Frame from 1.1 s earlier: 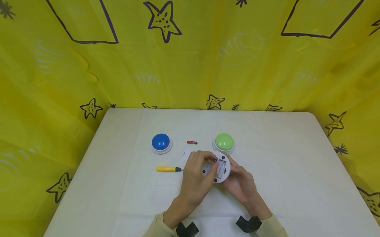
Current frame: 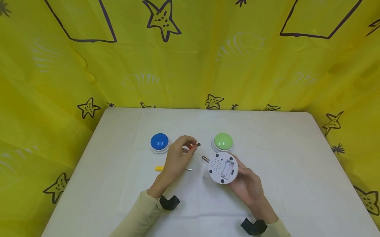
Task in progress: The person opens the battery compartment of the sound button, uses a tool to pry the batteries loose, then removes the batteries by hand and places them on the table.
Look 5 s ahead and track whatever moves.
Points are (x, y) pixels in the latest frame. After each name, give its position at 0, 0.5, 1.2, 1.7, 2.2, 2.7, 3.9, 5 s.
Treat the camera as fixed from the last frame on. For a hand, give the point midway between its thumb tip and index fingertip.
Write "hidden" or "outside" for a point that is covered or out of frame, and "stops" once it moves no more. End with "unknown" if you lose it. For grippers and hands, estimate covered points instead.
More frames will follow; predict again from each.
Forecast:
light blue sound button: (223, 168) (222, 167) (221, 167) (221, 168) (224, 168) (233, 167) (257, 164) (258, 169)
left hand: (199, 146) (197, 146) (194, 147) (194, 147) (195, 146) (206, 147) (248, 160) (249, 164)
right hand: (234, 160) (234, 160) (234, 160) (234, 160) (237, 160) (245, 161) (259, 163) (258, 166)

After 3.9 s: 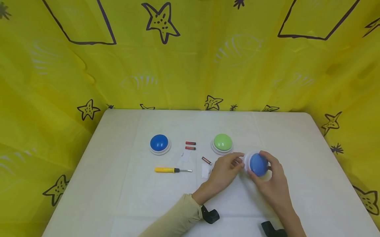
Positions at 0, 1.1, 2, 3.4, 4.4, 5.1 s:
light blue sound button: (256, 165) (256, 169) (263, 170) stops
green sound button: (222, 144) (222, 144) (224, 143) (217, 142) (209, 145) (209, 148)
left hand: (247, 160) (248, 164) (227, 145) (217, 139) (205, 142) (210, 146)
right hand: (258, 163) (258, 167) (237, 152) (227, 144) (222, 140) (220, 144)

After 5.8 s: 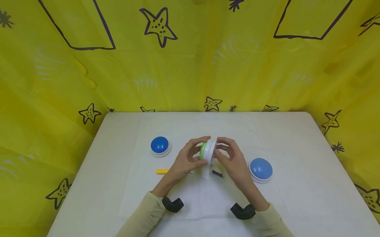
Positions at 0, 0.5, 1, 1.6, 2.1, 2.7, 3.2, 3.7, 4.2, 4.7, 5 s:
green sound button: (208, 151) (206, 155) (203, 157) (201, 156) (201, 158) (200, 157) (198, 156) (193, 155) (190, 155) (183, 156) (178, 154)
white battery cover: hidden hidden hidden hidden hidden (212, 159) (208, 160) (215, 147) (219, 149) (220, 152) (221, 153)
left hand: (211, 151) (211, 155) (208, 159) (206, 161) (207, 162) (204, 162) (204, 161) (200, 160) (196, 161) (189, 161) (184, 159)
right hand: (219, 145) (216, 147) (214, 148) (211, 156) (213, 159) (214, 158) (215, 158) (223, 148) (227, 148) (229, 150) (230, 150)

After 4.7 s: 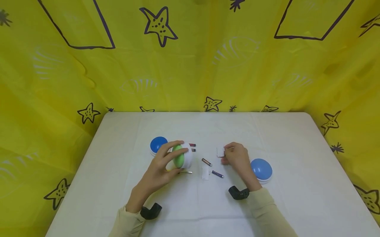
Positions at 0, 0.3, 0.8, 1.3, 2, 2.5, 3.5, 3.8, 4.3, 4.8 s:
green sound button: (182, 156) (178, 155) (169, 152) (165, 152) (162, 153) (163, 153) (175, 145) (178, 144) (182, 144) (186, 145)
yellow-handled screwdriver: (183, 172) (183, 172) (183, 172) (183, 172) (166, 172) (165, 171) (204, 141) (218, 133) (229, 134) (224, 135)
left hand: (188, 161) (184, 159) (172, 152) (162, 146) (157, 145) (158, 144) (168, 135) (170, 133) (175, 134) (181, 136)
right hand: (228, 150) (230, 150) (219, 152) (192, 162) (165, 170) (168, 167) (211, 141) (225, 136) (238, 136) (231, 134)

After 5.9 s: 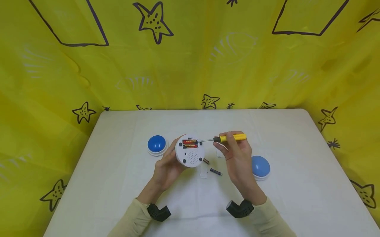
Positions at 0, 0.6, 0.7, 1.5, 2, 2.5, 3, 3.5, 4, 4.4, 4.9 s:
green sound button: (190, 151) (190, 151) (190, 151) (191, 152) (191, 152) (190, 153) (198, 163) (199, 165) (202, 173) (206, 176) (206, 179)
yellow-handled screwdriver: (223, 139) (221, 142) (221, 142) (224, 142) (224, 143) (227, 141) (220, 140) (217, 140) (215, 139) (211, 137) (206, 139)
left hand: (185, 143) (184, 142) (184, 142) (186, 143) (186, 144) (185, 145) (195, 151) (197, 152) (201, 157) (205, 160) (207, 163)
right hand: (231, 134) (231, 137) (231, 137) (233, 137) (234, 138) (234, 136) (225, 133) (219, 136) (214, 135) (208, 133) (203, 134)

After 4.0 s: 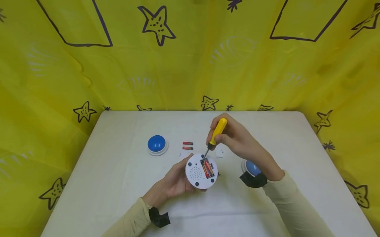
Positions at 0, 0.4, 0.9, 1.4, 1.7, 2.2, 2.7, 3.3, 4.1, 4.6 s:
green sound button: (202, 171) (205, 174) (206, 178) (205, 176) (203, 177) (201, 178) (196, 177) (194, 177) (194, 169) (193, 161)
yellow-handled screwdriver: (215, 138) (211, 136) (207, 139) (207, 137) (207, 131) (211, 126) (217, 131) (216, 134) stops
left hand: (200, 156) (205, 159) (206, 162) (205, 161) (203, 161) (201, 163) (196, 161) (194, 162) (192, 155) (190, 149)
right hand: (214, 134) (208, 132) (203, 133) (204, 131) (206, 125) (215, 120) (222, 124) (224, 130) (222, 131) (219, 130)

